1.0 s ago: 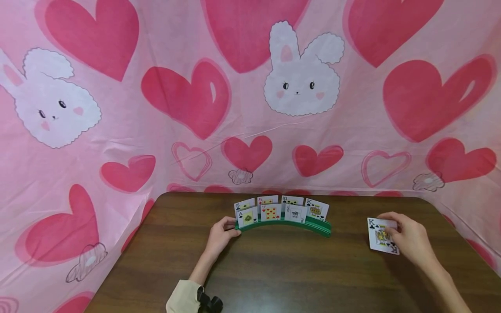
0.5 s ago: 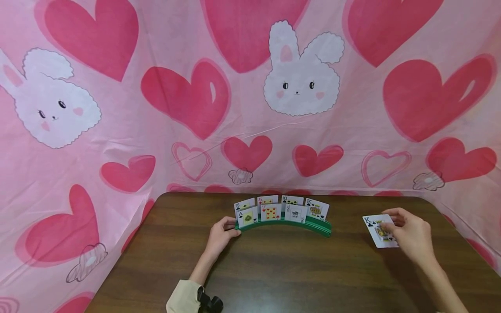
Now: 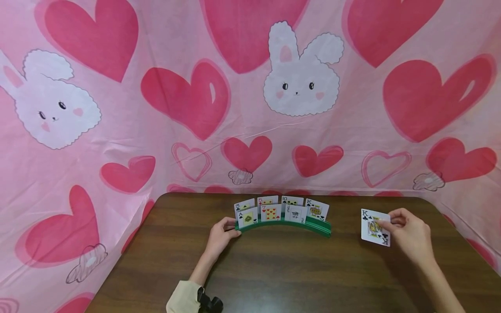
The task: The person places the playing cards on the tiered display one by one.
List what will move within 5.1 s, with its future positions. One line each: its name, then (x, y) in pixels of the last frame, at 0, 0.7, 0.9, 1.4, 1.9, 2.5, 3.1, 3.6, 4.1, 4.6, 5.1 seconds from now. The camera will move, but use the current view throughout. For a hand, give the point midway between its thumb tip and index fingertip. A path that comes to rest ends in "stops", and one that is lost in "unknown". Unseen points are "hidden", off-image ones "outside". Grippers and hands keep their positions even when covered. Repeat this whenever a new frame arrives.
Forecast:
king of clubs playing card: (376, 228) (362, 219) (356, 219) (345, 219) (331, 219) (320, 218) stops
right hand: (387, 223) (372, 218) (367, 219) (355, 218) (338, 219) (330, 219) stops

